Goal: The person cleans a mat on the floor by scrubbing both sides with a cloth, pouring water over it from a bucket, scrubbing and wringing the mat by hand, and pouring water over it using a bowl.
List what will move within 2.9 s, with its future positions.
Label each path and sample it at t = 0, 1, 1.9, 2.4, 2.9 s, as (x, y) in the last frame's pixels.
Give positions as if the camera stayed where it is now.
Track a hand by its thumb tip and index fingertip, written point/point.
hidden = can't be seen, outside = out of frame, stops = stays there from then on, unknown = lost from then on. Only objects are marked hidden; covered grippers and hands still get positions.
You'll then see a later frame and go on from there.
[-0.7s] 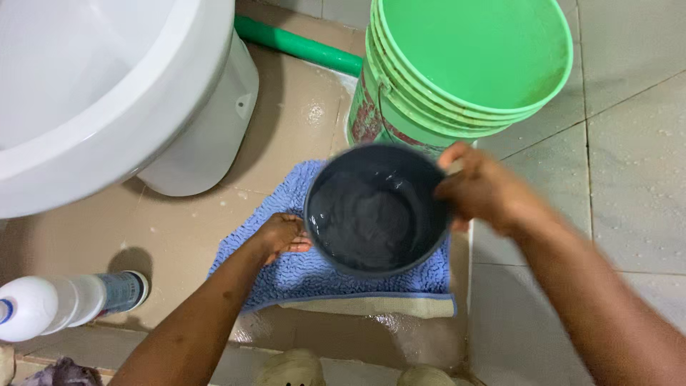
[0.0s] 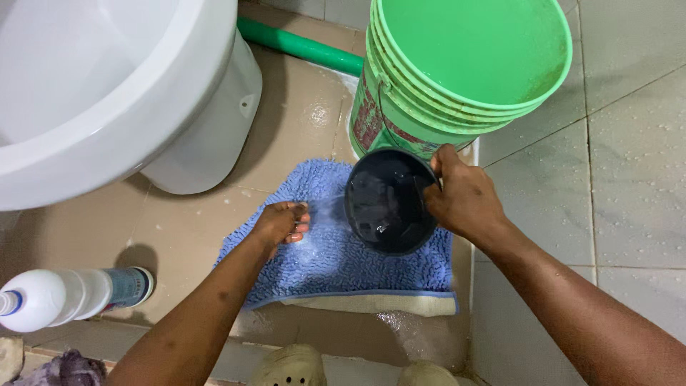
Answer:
black plastic bowl: (391, 200) (378, 186) (403, 141) (451, 8) (434, 61)
left hand: (305, 208)/(306, 214) (331, 164)/(322, 167) (360, 158)/(342, 156) (352, 133)/(343, 136) (376, 114)/(368, 117)
right hand: (429, 192)/(438, 170) (383, 230)/(377, 241) (434, 136)/(429, 145) outside (463, 39)/(469, 25)

